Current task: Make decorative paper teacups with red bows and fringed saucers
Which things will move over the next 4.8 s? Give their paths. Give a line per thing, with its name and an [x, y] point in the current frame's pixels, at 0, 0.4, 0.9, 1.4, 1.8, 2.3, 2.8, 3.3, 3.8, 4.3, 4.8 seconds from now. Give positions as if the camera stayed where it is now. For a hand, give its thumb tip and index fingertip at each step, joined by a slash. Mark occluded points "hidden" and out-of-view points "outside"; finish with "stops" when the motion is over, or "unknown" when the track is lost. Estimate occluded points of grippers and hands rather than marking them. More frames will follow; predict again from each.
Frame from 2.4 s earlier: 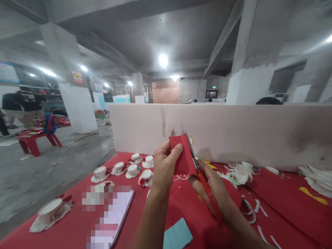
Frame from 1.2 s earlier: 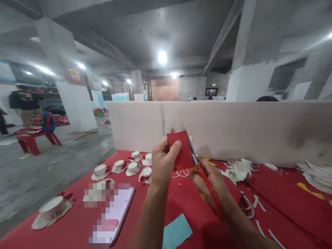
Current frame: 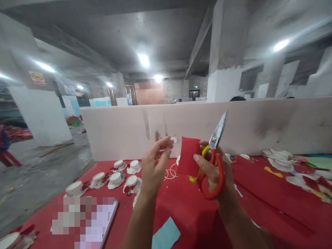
red paper piece: [189, 156] [171, 151] [159, 149] [164, 152] [164, 154] [164, 154] [164, 155] [163, 151] [175, 149] [171, 151] [188, 158]
scissors with red and yellow handles: [213, 155] [200, 160] [179, 171] [180, 173] [180, 173] [181, 173] [181, 172] [195, 166] [202, 163] [205, 161] [213, 159]
left hand: [172, 149]/[176, 140] [169, 147]/[169, 151] [155, 144]/[157, 147] [161, 146]/[160, 153] [162, 146]/[162, 151] [160, 147]/[162, 147] [160, 147]/[162, 147] [160, 145]/[162, 148] [171, 151]/[173, 150] [168, 146]/[169, 148] [174, 151]/[177, 141]
right hand: [196, 156]/[200, 146] [188, 159]/[188, 150] [171, 178]/[172, 177] [172, 180]/[172, 177] [173, 181]/[173, 178] [174, 180]/[174, 179] [174, 180]/[173, 176] [185, 162]/[183, 156] [194, 157]/[191, 150] [189, 160]/[193, 151] [197, 159]/[200, 147]

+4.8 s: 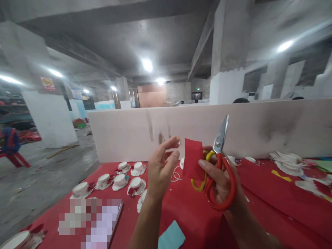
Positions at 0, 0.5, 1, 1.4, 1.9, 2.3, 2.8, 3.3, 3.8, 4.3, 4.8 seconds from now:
red paper piece: [193, 159] [173, 151] [162, 150] [162, 151] [163, 151] [163, 151] [164, 153] [165, 154] [168, 156] [165, 152] [188, 165]
scissors with red and yellow handles: [218, 160] [201, 166] [182, 177] [182, 177] [182, 177] [181, 177] [181, 178] [182, 177] [183, 176] [191, 172] [212, 164]
left hand: [179, 152]/[182, 142] [171, 148]/[172, 154] [160, 146]/[160, 153] [160, 147]/[161, 153] [161, 147]/[161, 154] [160, 147]/[161, 154] [162, 148]/[161, 155] [164, 149]/[163, 155] [167, 151]/[166, 156] [163, 148]/[162, 153] [178, 160]/[189, 157]
right hand: [202, 160]/[204, 149] [190, 165]/[188, 157] [174, 186]/[171, 174] [174, 187]/[171, 173] [174, 187]/[171, 174] [174, 186]/[171, 174] [172, 187]/[174, 185] [173, 184]/[175, 181] [173, 182]/[175, 181] [182, 170]/[181, 164] [200, 161]/[200, 152]

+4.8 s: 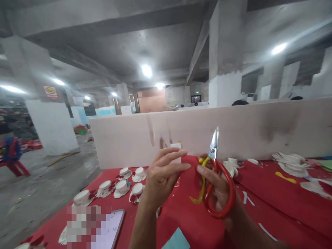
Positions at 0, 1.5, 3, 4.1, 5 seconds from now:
red paper piece: [190, 169] [165, 161] stops
scissors with red and yellow handles: [213, 168] [181, 186] [182, 187] [182, 188] [191, 182]
left hand: [180, 165]/[190, 162] [160, 152]/[162, 155] [162, 153]/[163, 158] [163, 154]/[162, 160] [163, 154]/[163, 161]
right hand: [202, 165]/[202, 155] [174, 194]/[174, 192] [172, 193]/[174, 194] [172, 191]/[172, 190] [180, 179]/[182, 171]

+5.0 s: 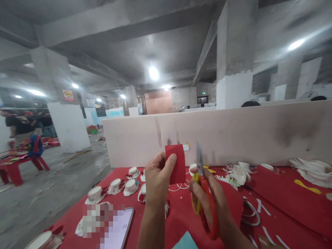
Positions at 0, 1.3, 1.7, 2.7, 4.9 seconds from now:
red paper piece: [177, 163] [201, 179] [179, 164] [175, 163] [180, 169]
scissors with red and yellow handles: [202, 184] [225, 173] [201, 183] [189, 193] [193, 193]
left hand: [175, 155]/[174, 162] [200, 166]/[200, 166] [171, 152]/[171, 161] [169, 152]/[168, 162] [174, 155]/[169, 166]
right hand: [191, 180]/[193, 172] [209, 175]/[209, 164] [192, 183]/[189, 172] [176, 198]/[180, 195] [183, 199]/[184, 184]

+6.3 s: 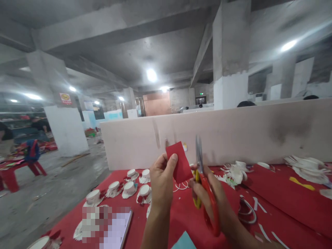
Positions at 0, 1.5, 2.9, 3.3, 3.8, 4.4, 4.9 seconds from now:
red paper piece: [180, 162] [174, 165] [174, 166] [195, 169] [199, 169] [203, 169] [196, 176]
scissors with red and yellow handles: [202, 178] [188, 189] [192, 186] [212, 174] [216, 174] [221, 175] [218, 169]
left hand: [176, 155]/[178, 160] [170, 157]/[171, 164] [172, 158]/[171, 163] [190, 170]/[196, 174] [194, 165]/[195, 161] [198, 165]/[193, 182] [192, 163]/[191, 169]
right hand: [192, 180]/[191, 171] [176, 197]/[180, 194] [183, 187]/[184, 184] [214, 174]/[207, 182] unknown

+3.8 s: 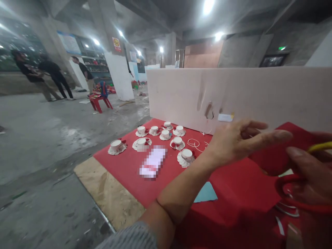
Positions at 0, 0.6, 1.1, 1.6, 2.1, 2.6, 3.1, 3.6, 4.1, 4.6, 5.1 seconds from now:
red paper piece: [283, 141] [290, 143] [267, 147] [253, 128] [254, 134] [284, 143] [281, 139] [276, 143] [265, 132] [277, 143] [242, 121]
scissors with red and yellow handles: [314, 157] [327, 161] [320, 153] [315, 153] [314, 152] outside outside outside [309, 150] outside [287, 151]
left hand: [279, 134]/[274, 130] [289, 135]/[264, 152] [275, 130]/[260, 137] [254, 116]/[247, 125] [247, 113]/[239, 118] [266, 133]/[251, 140] [282, 148]/[267, 159] [275, 136]/[260, 147] [263, 127]/[250, 138] [261, 124]/[266, 118] [244, 113]/[244, 115]

